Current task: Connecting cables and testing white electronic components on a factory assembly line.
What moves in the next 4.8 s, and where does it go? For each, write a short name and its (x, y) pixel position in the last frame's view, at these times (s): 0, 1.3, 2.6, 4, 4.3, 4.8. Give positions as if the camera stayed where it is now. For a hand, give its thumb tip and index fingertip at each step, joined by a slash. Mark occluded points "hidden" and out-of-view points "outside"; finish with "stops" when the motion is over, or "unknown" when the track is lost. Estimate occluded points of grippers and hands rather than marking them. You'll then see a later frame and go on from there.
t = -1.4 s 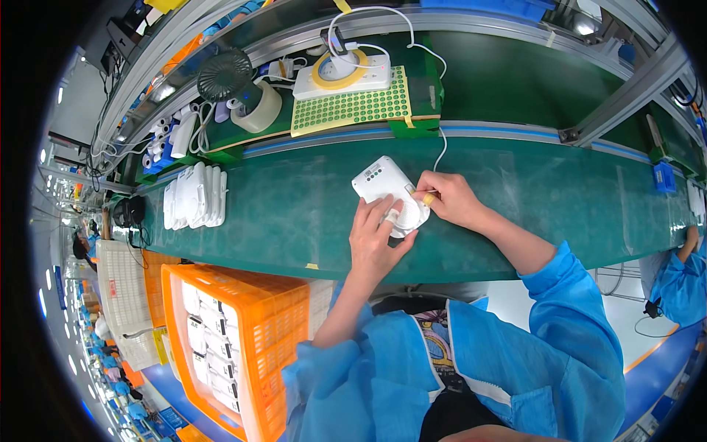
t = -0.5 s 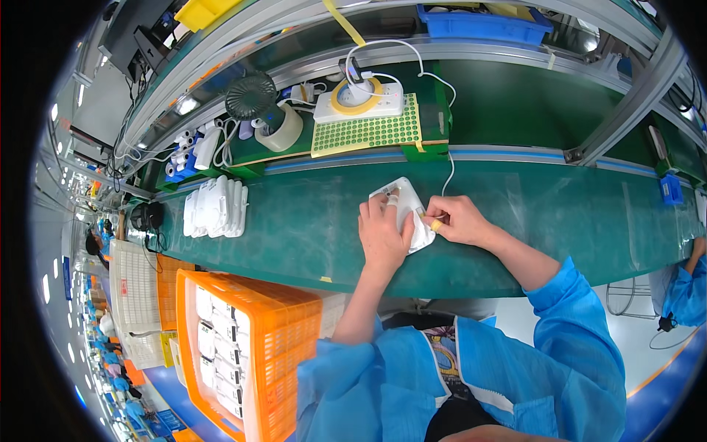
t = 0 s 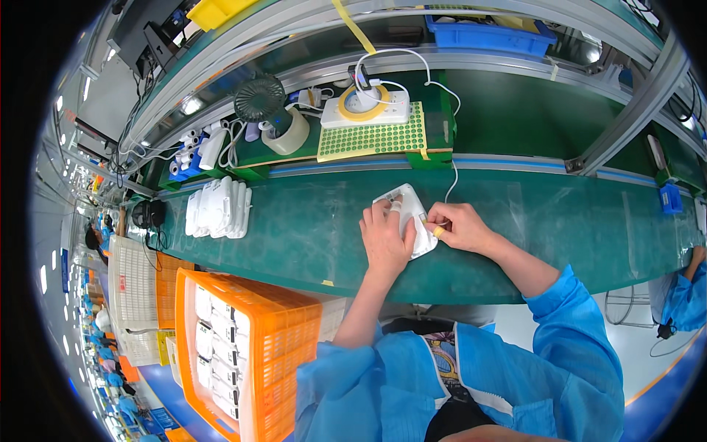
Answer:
white test cable: (454, 168) (456, 159) (459, 116) (459, 115) (464, 151) (467, 148)
left hand: (413, 223)/(399, 205) (412, 225)/(403, 201) (421, 223)/(412, 203) (419, 223)/(411, 202) (419, 224)/(412, 201) (433, 230)/(410, 201)
right hand: (428, 228)/(435, 224) (440, 203)/(448, 201) (389, 150)/(389, 145) (420, 187)/(420, 176) (460, 179)/(461, 180) (478, 173)/(473, 183)

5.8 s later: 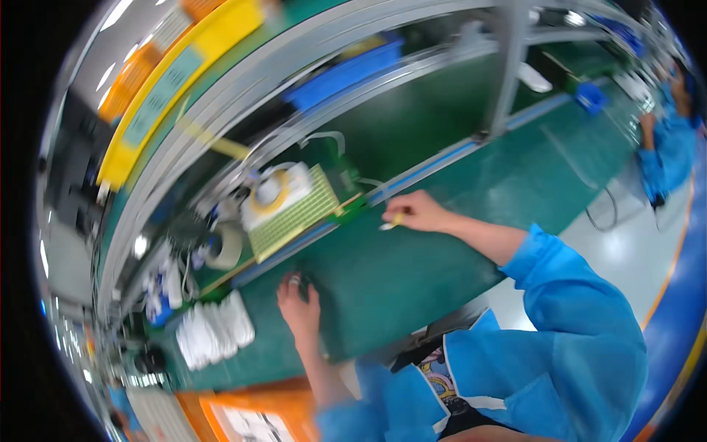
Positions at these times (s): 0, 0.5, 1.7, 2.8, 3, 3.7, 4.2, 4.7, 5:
white test cable: (366, 181) (344, 174) (344, 170) (342, 170) (341, 168) stops
left hand: (309, 290)/(295, 275) (382, 213)/(380, 213) (382, 220)/(381, 214) (381, 220)/(379, 218) (381, 220)/(379, 218) (380, 219)/(378, 219) (378, 221)/(376, 215) (374, 220)/(373, 213) (369, 219)/(368, 214)
right hand: (384, 220)/(389, 217) (386, 209)/(380, 210) (373, 218)/(383, 216) (372, 221)/(382, 218) stops

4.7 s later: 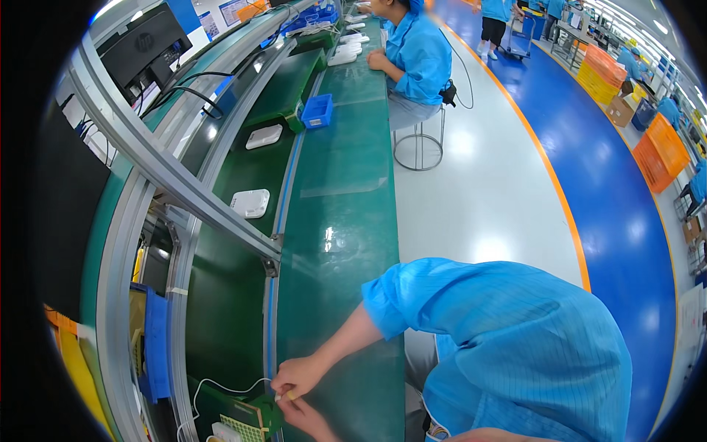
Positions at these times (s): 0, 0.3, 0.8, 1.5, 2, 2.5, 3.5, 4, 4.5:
white test cable: (228, 390) (228, 389) (229, 391) (233, 387) (248, 388) (253, 379) (254, 362) stops
left hand: (290, 393)/(285, 388) (288, 394)/(284, 391) (287, 396)/(282, 393) (293, 390)/(292, 388) (300, 383)/(294, 382) (300, 374)/(294, 375) (286, 352)/(286, 357) stops
right hand: (285, 401)/(288, 391) (286, 401)/(288, 392) (286, 403)/(288, 394) (289, 399)/(288, 390) (292, 389)/(292, 383) (293, 379)/(293, 373) (277, 347)/(283, 343) stops

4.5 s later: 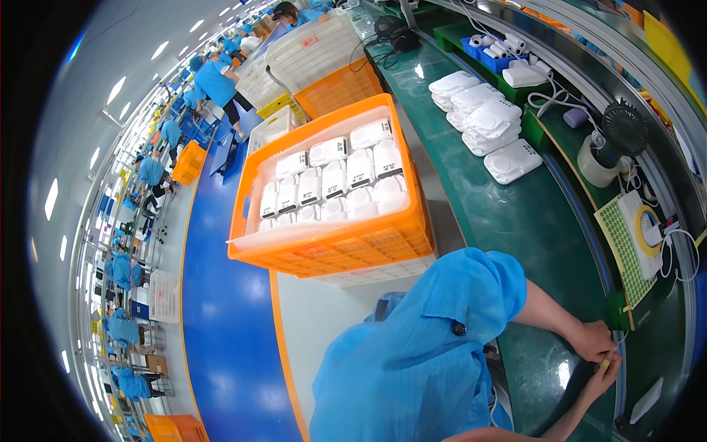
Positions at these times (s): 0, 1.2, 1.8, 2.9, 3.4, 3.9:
white test cable: (627, 328) (625, 330) (626, 330) (630, 328) (632, 322) (636, 317)
white electronic device: (646, 400) (646, 400) (646, 400) (644, 369) (604, 378) (572, 375)
left hand: (603, 361)/(601, 351) (600, 361)/(600, 350) (600, 359)/(600, 349) (604, 348)/(604, 351) (603, 343)/(608, 344) (602, 335)/(604, 337)
right hand: (610, 353)/(604, 356) (609, 353)/(602, 358) (607, 353)/(601, 357) (636, 365)/(654, 379) (583, 396)/(618, 383) (594, 441)/(595, 438)

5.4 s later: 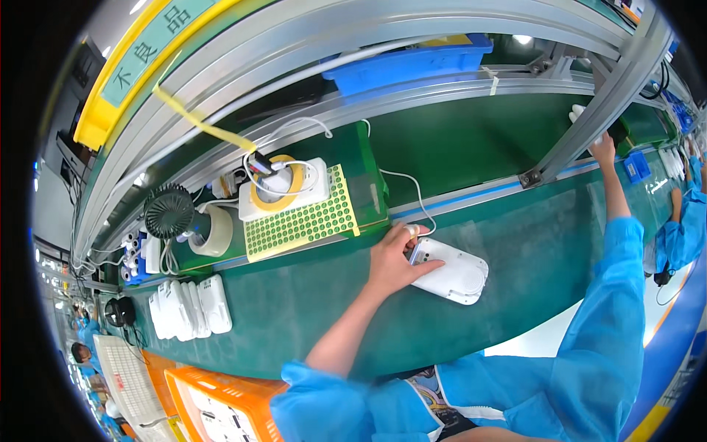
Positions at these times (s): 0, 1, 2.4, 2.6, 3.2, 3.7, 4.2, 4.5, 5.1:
white test cable: (398, 173) (394, 213) (404, 200) (408, 203) stops
white electronic device: (449, 270) (375, 298) (371, 319) (370, 321) (364, 332) stops
white electronic device: hidden (417, 270) (403, 283) stops
white electronic device: (580, 116) (408, 292) (466, 256) stops
left hand: (438, 260)/(424, 234) (365, 284)/(359, 251) (385, 337)/(354, 294) (386, 339)/(353, 296) (381, 348)/(354, 307) unknown
right hand: (583, 139)/(594, 124) (420, 309)/(436, 263) (399, 319)/(403, 317) (398, 322)/(405, 320) (390, 326)/(399, 325) stops

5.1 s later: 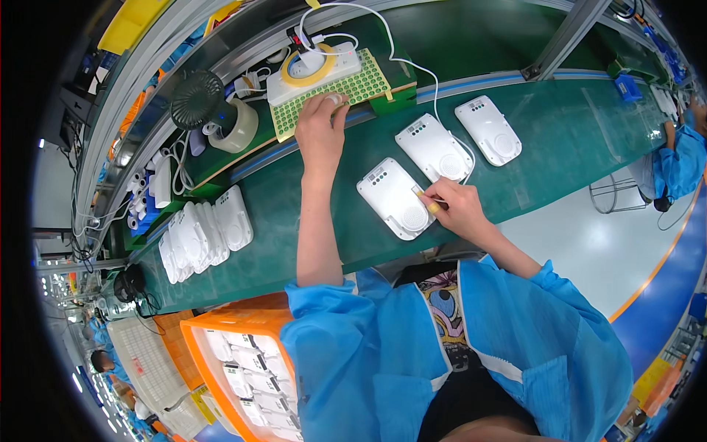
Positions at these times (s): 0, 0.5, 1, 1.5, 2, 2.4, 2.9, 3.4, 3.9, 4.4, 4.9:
white electronic device: (434, 149) (434, 149) (434, 149) (434, 149) (441, 152) (427, 171) (421, 180) stops
left hand: (346, 107)/(344, 99) (346, 115)/(341, 112) (372, 173)/(370, 171) (374, 173)/(368, 155) (447, 176)/(427, 137) (442, 209)/(436, 165) (436, 220)/(429, 176) (434, 214)/(427, 176) (350, 107)/(347, 99) (361, 114)/(358, 111) (401, 153)/(400, 148)
right hand: (425, 199)/(432, 197) (424, 204)/(430, 201) (435, 213)/(425, 200) (424, 232)/(416, 196) (487, 158)/(487, 152) (466, 179)/(467, 173) (456, 186)/(463, 185) (447, 185)/(453, 185) stops

